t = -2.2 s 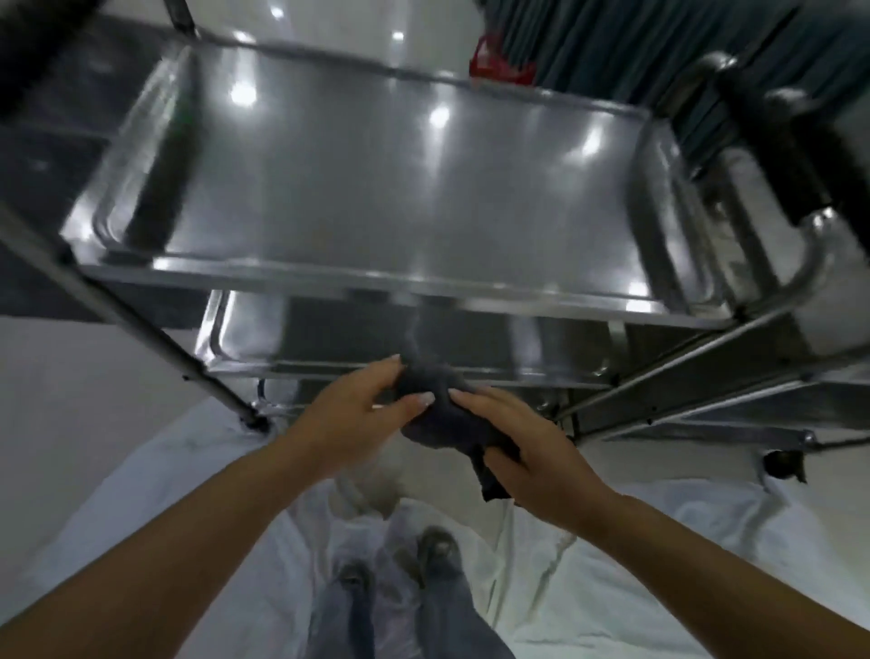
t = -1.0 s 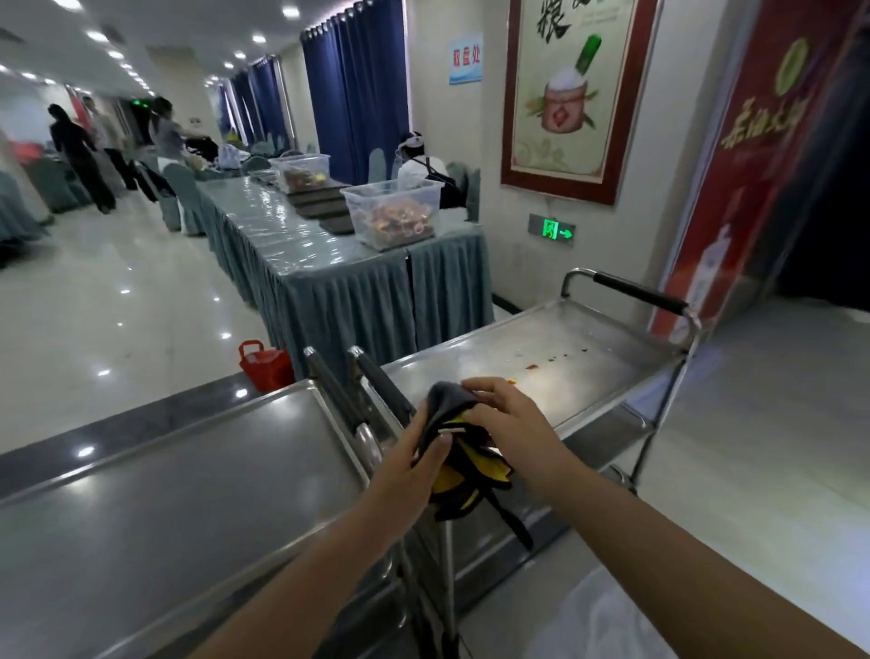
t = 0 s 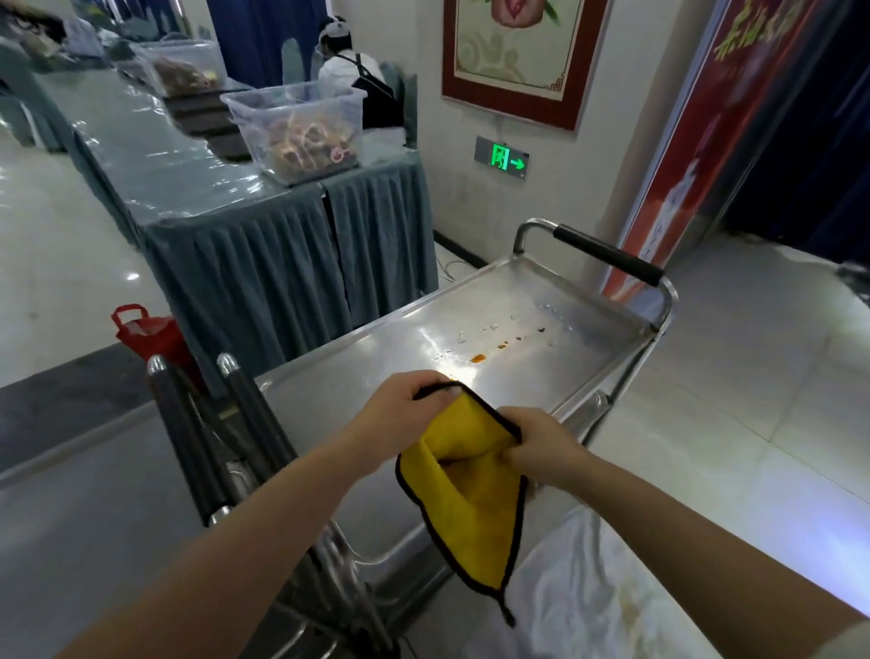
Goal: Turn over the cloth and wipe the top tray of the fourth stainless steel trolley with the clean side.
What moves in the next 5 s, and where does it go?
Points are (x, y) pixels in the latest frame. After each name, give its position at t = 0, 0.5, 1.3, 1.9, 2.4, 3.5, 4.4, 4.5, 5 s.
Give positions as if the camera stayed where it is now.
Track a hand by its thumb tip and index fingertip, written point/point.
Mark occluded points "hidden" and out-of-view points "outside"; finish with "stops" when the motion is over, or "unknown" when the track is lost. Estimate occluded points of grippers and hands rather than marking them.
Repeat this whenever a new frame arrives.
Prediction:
yellow and dark gray cleaning cloth: (465, 478) (478, 407) (486, 408) (475, 463) (479, 469) (473, 430) (504, 416) (499, 418) (498, 422)
left hand: (458, 384)/(466, 390) (431, 324)/(432, 321) (408, 414)/(401, 416) (398, 472)/(400, 473) (429, 479)/(418, 472) (431, 424)/(440, 415) (495, 396)/(485, 375) (486, 407)/(478, 393) (486, 408)/(499, 379)
right hand: (500, 450)/(476, 430) (518, 410)/(537, 405) (542, 380)/(537, 373) (510, 401)/(498, 401) (522, 419)/(515, 413) (517, 437)/(494, 411) (540, 410)/(530, 393) (536, 412)/(533, 394) (531, 417)/(536, 411)

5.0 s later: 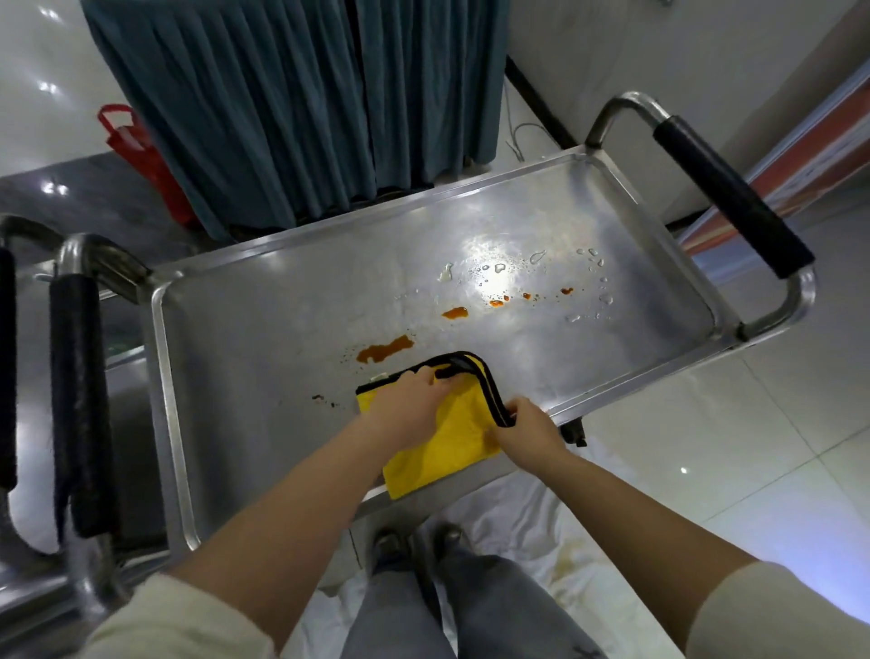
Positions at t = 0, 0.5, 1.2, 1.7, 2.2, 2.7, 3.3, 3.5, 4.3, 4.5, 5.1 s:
yellow and dark gray cleaning cloth: (438, 424) (462, 417) (411, 446) (400, 452) (325, 435) (316, 431) (265, 297) (272, 274) (375, 349) (356, 281) (398, 297)
left hand: (426, 402)/(462, 363) (434, 393)/(455, 321) (375, 434)/(384, 421) (349, 435)/(336, 400) (287, 487)/(196, 458) (294, 493)/(195, 421) (301, 483)/(195, 419) (300, 481)/(197, 413) (356, 437)/(279, 350) (356, 438)/(281, 353) (360, 428)/(288, 342)
right hand: (486, 430)/(497, 422) (488, 404)/(497, 400) (445, 428)/(441, 419) (428, 482)/(396, 450) (325, 468)/(303, 438) (319, 461)/(300, 433) (265, 316)/(247, 291) (267, 295)/(258, 270) (384, 368)/(361, 349) (363, 298)/(346, 278) (400, 319)/(390, 293)

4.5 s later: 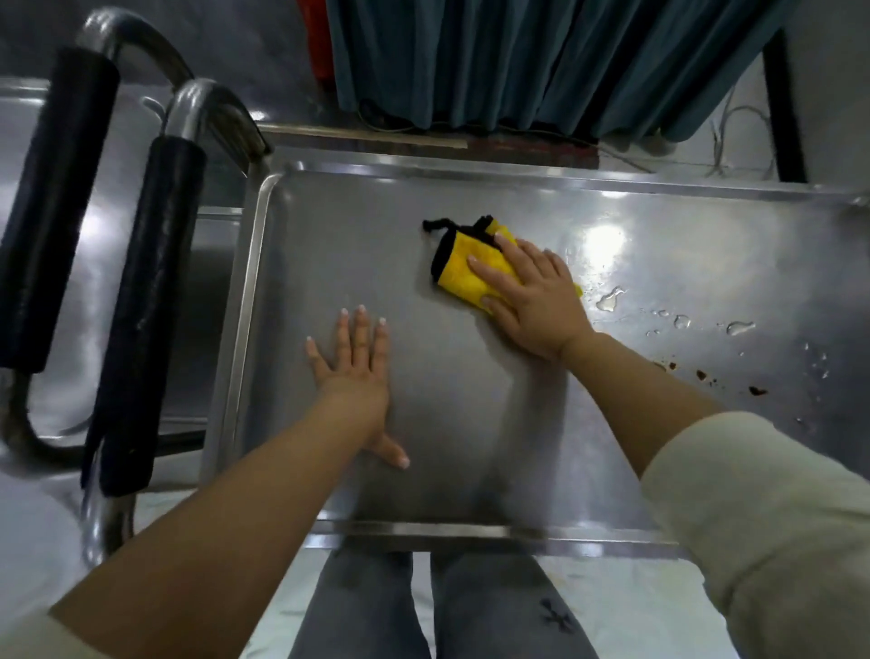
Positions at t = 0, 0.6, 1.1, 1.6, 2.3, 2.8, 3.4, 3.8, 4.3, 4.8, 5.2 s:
yellow and dark gray cleaning cloth: (489, 269) (532, 315) (563, 443) (602, 343) (664, 321) (680, 444) (730, 285) (768, 222) (799, 416) (808, 392) (856, 212)
left hand: (410, 460)/(369, 320) (420, 454)/(382, 311) (498, 441)/(466, 307) (528, 456)/(500, 311) (531, 454)/(507, 307) (582, 383)/(554, 304) (610, 363)/(577, 315) (619, 351)/(591, 302) (635, 359)/(634, 321) (691, 339)/(665, 297) (696, 334)/(667, 294)
right hand: (489, 295)/(479, 259) (522, 343)/(524, 304) (549, 475)/(555, 428) (603, 372)/(590, 335) (653, 348)/(654, 310) (677, 481)/(668, 434) (732, 313)/(719, 275) (757, 249)/(758, 210) (802, 454)/(789, 404) (812, 422)/(793, 381) (844, 241)/(851, 194)

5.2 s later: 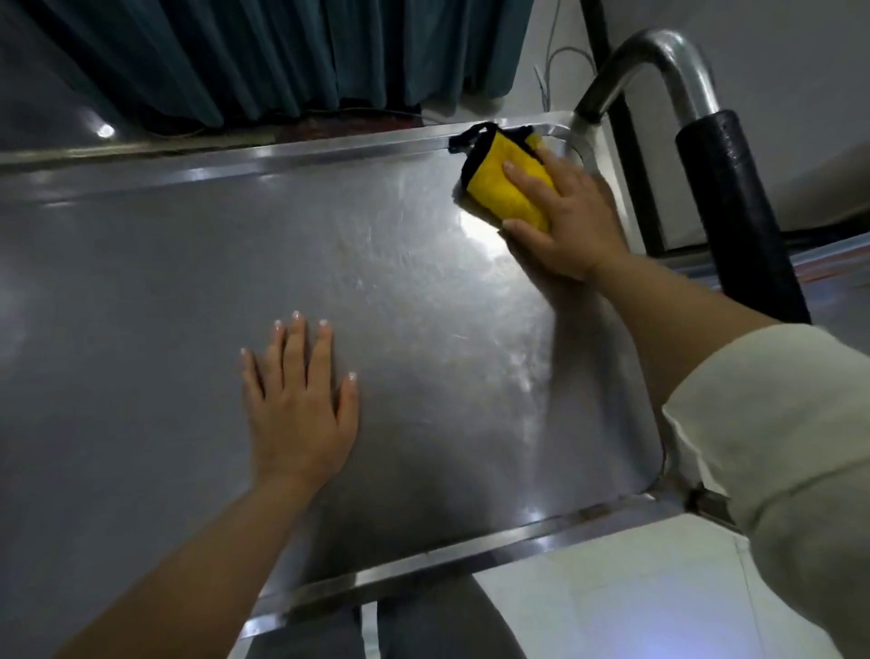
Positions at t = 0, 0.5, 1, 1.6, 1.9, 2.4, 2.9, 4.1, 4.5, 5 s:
yellow and dark gray cleaning cloth: (514, 183) (579, 332) (429, 446) (333, 447) (112, 477) (412, 335) (282, 199) (161, 464) (223, 627) outside
left hand: (346, 372)/(316, 325) (356, 370)/(327, 320) (303, 411)/(295, 345) (34, 633)/outside outside (54, 600)/outside (90, 566)/(1, 418) (84, 546)/outside outside/(70, 559) outside
right hand: (506, 220)/(510, 162) (552, 361)/(584, 318) (430, 496)/(422, 441) (286, 471)/(322, 422) (109, 535)/(87, 475) (397, 375)/(419, 322) (244, 222)/(272, 171) (174, 515)/(163, 462) (221, 625)/(217, 561) outside

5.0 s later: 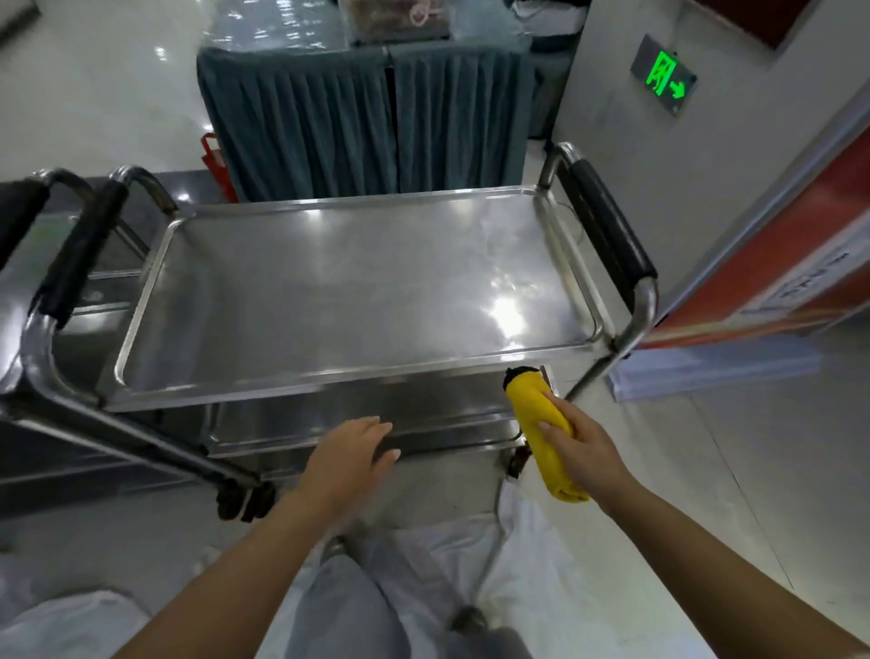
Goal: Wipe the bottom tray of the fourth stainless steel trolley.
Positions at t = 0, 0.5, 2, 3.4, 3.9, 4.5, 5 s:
yellow and dark gray cleaning cloth: (544, 432) (514, 438) (492, 372) (466, 378) (427, 395) (388, 384) (357, 409)
left hand: (396, 447)/(390, 417) (396, 451)/(388, 425) (416, 411)/(399, 382) (376, 430)/(350, 395) (367, 420)/(340, 393) (314, 420)/(293, 401) (297, 420)/(288, 421)
right hand: (540, 422)/(542, 391) (513, 436)/(517, 410) (483, 376)/(477, 361) (459, 379)/(469, 360) (428, 401)/(423, 384) (374, 389)/(383, 370) (353, 420)/(354, 392)

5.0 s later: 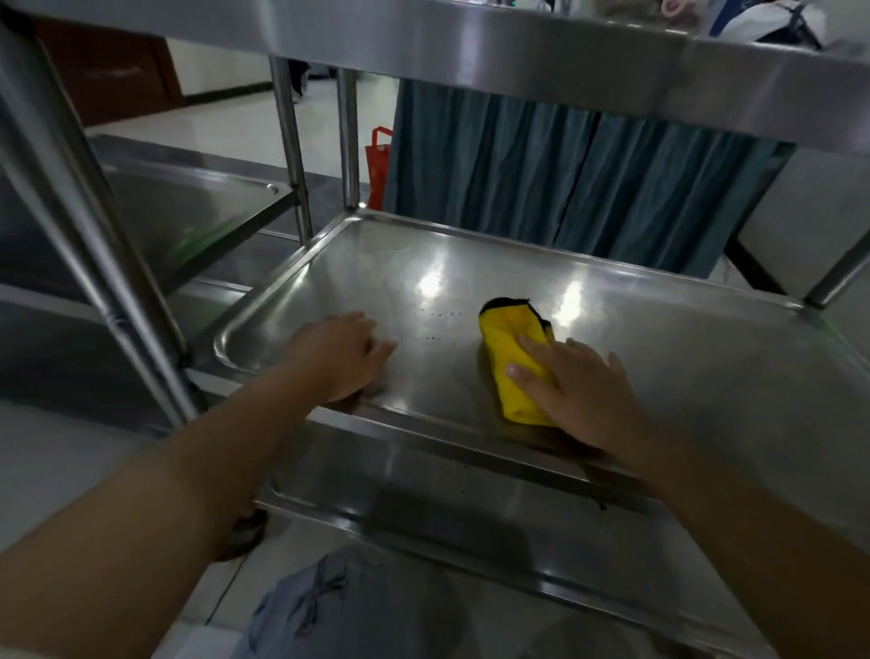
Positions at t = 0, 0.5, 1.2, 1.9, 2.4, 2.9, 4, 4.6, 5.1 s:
yellow and dark gray cleaning cloth: (519, 359) (411, 324) (345, 306) (338, 359) (335, 321) (321, 295) (566, 337) outside (845, 459)
left hand: (395, 337)/(372, 344) (305, 337)/(288, 309) (295, 335)/(260, 304) (277, 326)/(266, 304) (301, 326)/(274, 296) (300, 315)/(276, 285) (518, 368)/(495, 338) (558, 371)/(517, 336) (588, 417)/(545, 390)
right hand: (515, 367)/(518, 331) (395, 324)/(407, 294) (333, 320)/(323, 294) (342, 380)/(324, 331) (329, 343)/(322, 292) (320, 331)/(304, 300) (548, 373)/(551, 343) (808, 438)/(851, 436) outside/(846, 486)

